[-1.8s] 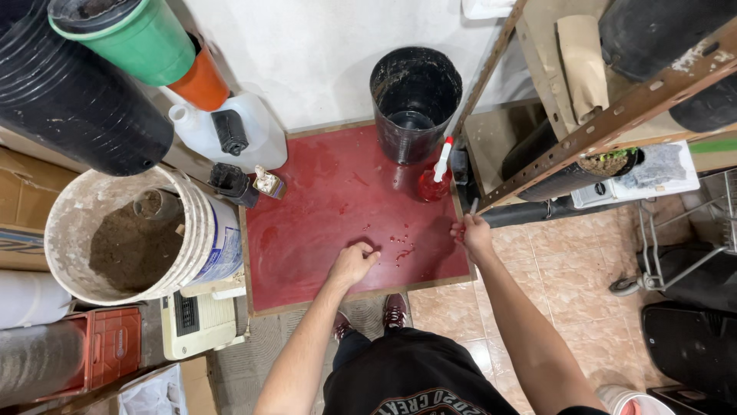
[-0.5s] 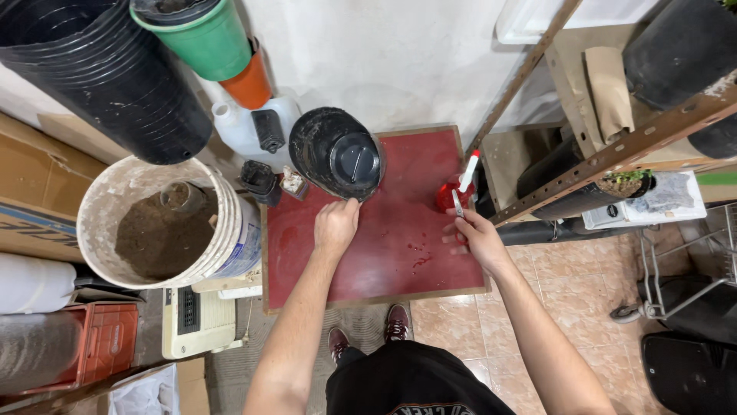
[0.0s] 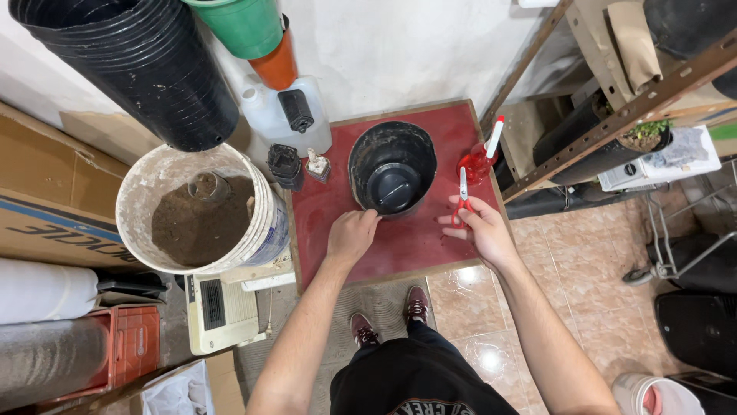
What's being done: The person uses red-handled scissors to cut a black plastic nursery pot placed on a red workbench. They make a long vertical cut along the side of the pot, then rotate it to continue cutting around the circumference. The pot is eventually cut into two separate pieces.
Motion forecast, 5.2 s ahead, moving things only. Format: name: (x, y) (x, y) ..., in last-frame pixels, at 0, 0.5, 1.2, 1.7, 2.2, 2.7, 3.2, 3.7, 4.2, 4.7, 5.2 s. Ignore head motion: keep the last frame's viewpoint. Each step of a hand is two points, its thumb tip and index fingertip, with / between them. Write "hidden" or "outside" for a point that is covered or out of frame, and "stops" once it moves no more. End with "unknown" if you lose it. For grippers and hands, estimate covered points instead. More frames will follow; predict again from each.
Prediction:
black plastic nursery pot: (391, 169) (410, 186) (408, 185) (408, 185) (407, 188) (421, 215) (412, 197) (409, 198) (392, 197) (409, 203) (408, 202)
red-handled scissors: (464, 198) (468, 223) (414, 233) (435, 233) (441, 206) (454, 239) (427, 256) (420, 248) stops
left hand: (376, 218)/(370, 224) (387, 224)/(387, 209) (415, 238)/(415, 240) (429, 234)/(430, 234) (372, 191)/(359, 190) (406, 169)/(403, 165) (399, 216)/(400, 206) (405, 229)/(405, 222) (384, 237)/(386, 209) (382, 242)/(373, 223) (393, 239)/(393, 226)
right hand: (460, 211)/(451, 199) (477, 233)/(473, 220) (420, 257)/(418, 237) (422, 250)/(424, 230) (436, 221)/(438, 208) (451, 253)/(448, 244) (419, 267)/(415, 263) (414, 256)/(407, 254) (411, 256)/(408, 250) (412, 260)/(412, 248) (411, 261)/(408, 256)

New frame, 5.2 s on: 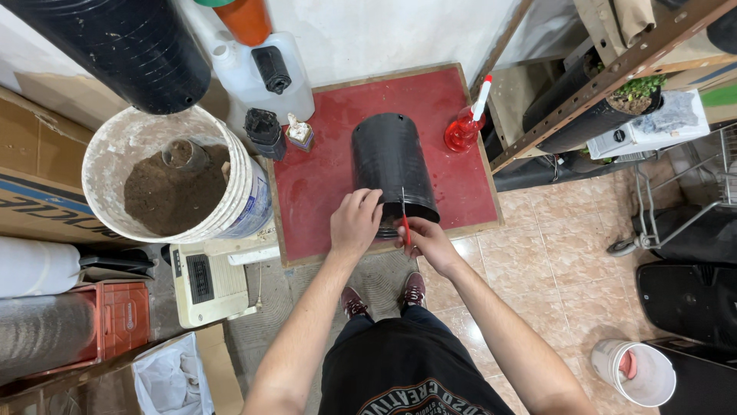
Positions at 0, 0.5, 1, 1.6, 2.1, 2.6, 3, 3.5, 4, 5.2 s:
left hand: (379, 206)/(379, 192) (400, 210)/(401, 205) (402, 208)/(404, 204) (401, 212)/(403, 207) (400, 214)/(402, 208) (400, 218)/(402, 214) (402, 213)/(402, 213) (406, 216)/(406, 213) (404, 211)/(404, 210) (401, 212)/(399, 219)
right hand: (397, 228)/(395, 224) (405, 228)/(400, 229) (405, 231)/(400, 229) (407, 230)/(403, 233) (408, 227)/(403, 229) (407, 228)/(403, 232) (409, 224)/(407, 233) (412, 224)/(411, 237) (409, 225)/(408, 232) (410, 222)/(407, 232)

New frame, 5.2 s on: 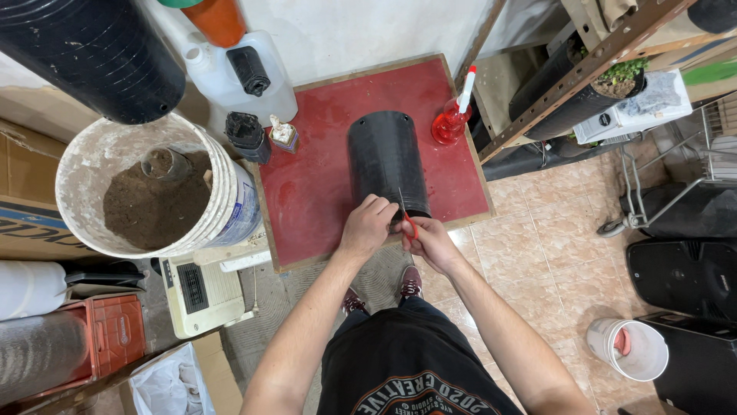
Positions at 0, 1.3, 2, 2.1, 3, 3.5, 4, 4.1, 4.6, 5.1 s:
red-handled scissors: (405, 214) (405, 212) (404, 214) (404, 214) (405, 211) (406, 211) (407, 211) (405, 212) (402, 223) (391, 208)
left hand: (391, 209)/(390, 216) (395, 217)/(394, 223) (395, 218)/(394, 222) (394, 216)/(393, 220) (394, 222)/(390, 231) (396, 229)/(395, 234) (398, 230)/(398, 235) (395, 231)/(395, 235) (361, 207)/(366, 204) (355, 189)/(346, 188)
right hand: (400, 220)/(398, 230) (398, 214)/(395, 223) (397, 218)/(395, 224) (397, 217)/(394, 223) (398, 214)/(397, 225) (399, 214)/(401, 225) (401, 212)/(404, 226) (398, 217)/(403, 228) (401, 225)/(400, 236) (386, 206)/(380, 216)

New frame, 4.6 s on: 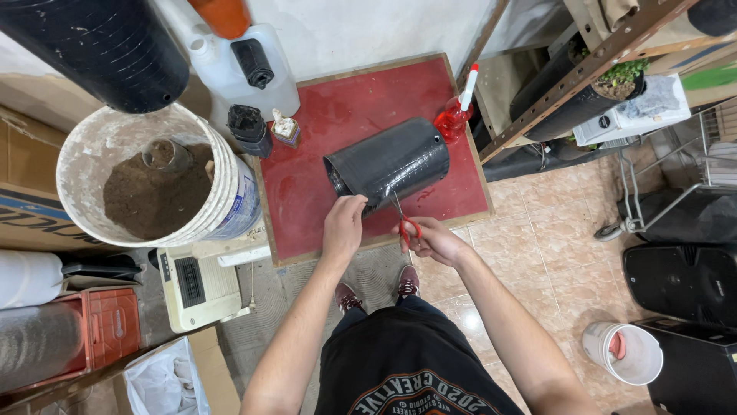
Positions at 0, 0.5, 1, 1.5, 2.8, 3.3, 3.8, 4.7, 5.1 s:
black plastic nursery pot: (387, 165) (383, 163) (394, 155) (402, 164) (403, 177) (400, 177) (412, 179) (405, 182) (397, 172)
red-handled scissors: (402, 219) (391, 204) (406, 198) (403, 205) (407, 208) (405, 208) (412, 209) (415, 205) (403, 206)
left hand: (362, 203)/(366, 200) (356, 184)/(347, 183) (369, 188)/(372, 178) (395, 211)/(388, 213) (380, 212)/(379, 211) (376, 210)/(373, 210) (404, 233)/(399, 237) (381, 217)/(369, 220) (378, 200)/(371, 188)
right hand: (401, 221)/(400, 232) (387, 202)/(380, 212) (405, 196)/(393, 207) (398, 204)/(395, 216) (405, 202)/(396, 218) (404, 204)/(391, 217) (405, 208)/(403, 221) (414, 202)/(403, 214) (399, 202)/(397, 217)

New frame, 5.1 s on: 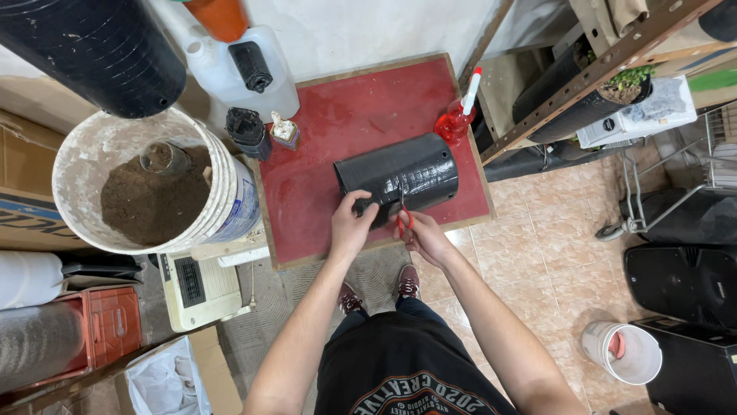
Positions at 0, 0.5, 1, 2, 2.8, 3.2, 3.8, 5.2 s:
left hand: (378, 204)/(371, 192) (388, 195)/(382, 186) (383, 196)/(381, 188) (371, 195)/(372, 186) (367, 196)/(369, 188) (369, 198)/(371, 191) (372, 201)/(375, 193) (375, 215)/(355, 191)
right hand: (399, 207)/(397, 222) (416, 197)/(399, 212) (409, 198)/(385, 205) (396, 209)/(393, 204) (396, 211)/(393, 206) (400, 202)/(394, 203) (400, 205)/(399, 208) (398, 210)/(398, 210)

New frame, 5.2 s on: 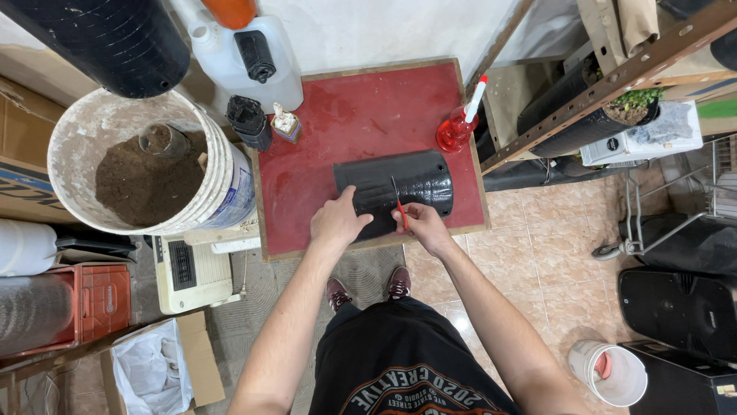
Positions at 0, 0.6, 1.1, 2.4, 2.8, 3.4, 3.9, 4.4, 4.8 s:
left hand: (368, 216)/(350, 191) (392, 208)/(389, 207) (390, 199)/(386, 214) (393, 212)/(390, 229) (389, 210)/(381, 223) (393, 217)/(386, 221) (386, 216)/(380, 224) (393, 220)/(395, 221) (393, 189)/(394, 191)

